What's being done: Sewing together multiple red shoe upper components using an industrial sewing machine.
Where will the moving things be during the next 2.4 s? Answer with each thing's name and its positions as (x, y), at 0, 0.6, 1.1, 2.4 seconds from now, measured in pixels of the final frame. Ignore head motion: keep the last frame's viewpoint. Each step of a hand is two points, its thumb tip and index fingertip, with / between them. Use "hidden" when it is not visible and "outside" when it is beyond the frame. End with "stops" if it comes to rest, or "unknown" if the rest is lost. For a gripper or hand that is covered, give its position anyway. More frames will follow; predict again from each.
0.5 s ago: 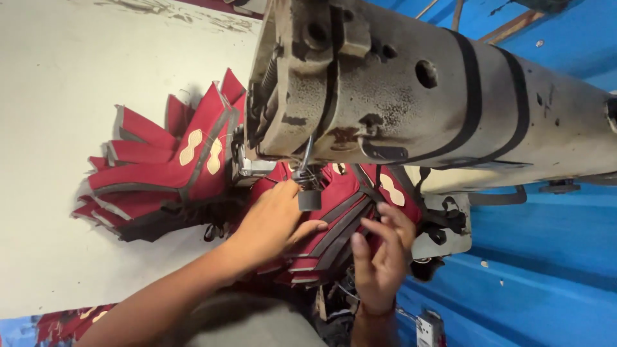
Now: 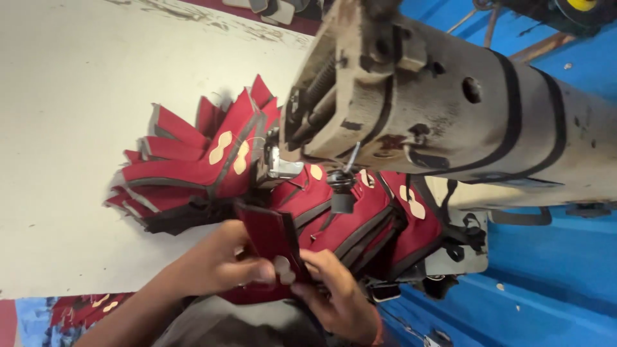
red shoe upper with cream patch: (270, 253) (262, 191) (252, 185) (262, 177)
left hand: (273, 290)/(285, 266) (240, 167)/(241, 147) (244, 189)/(256, 164) (263, 189)/(262, 167)
right hand: (299, 287)/(296, 250) (293, 227)/(293, 201) (249, 236)/(261, 199) (309, 218)/(290, 192)

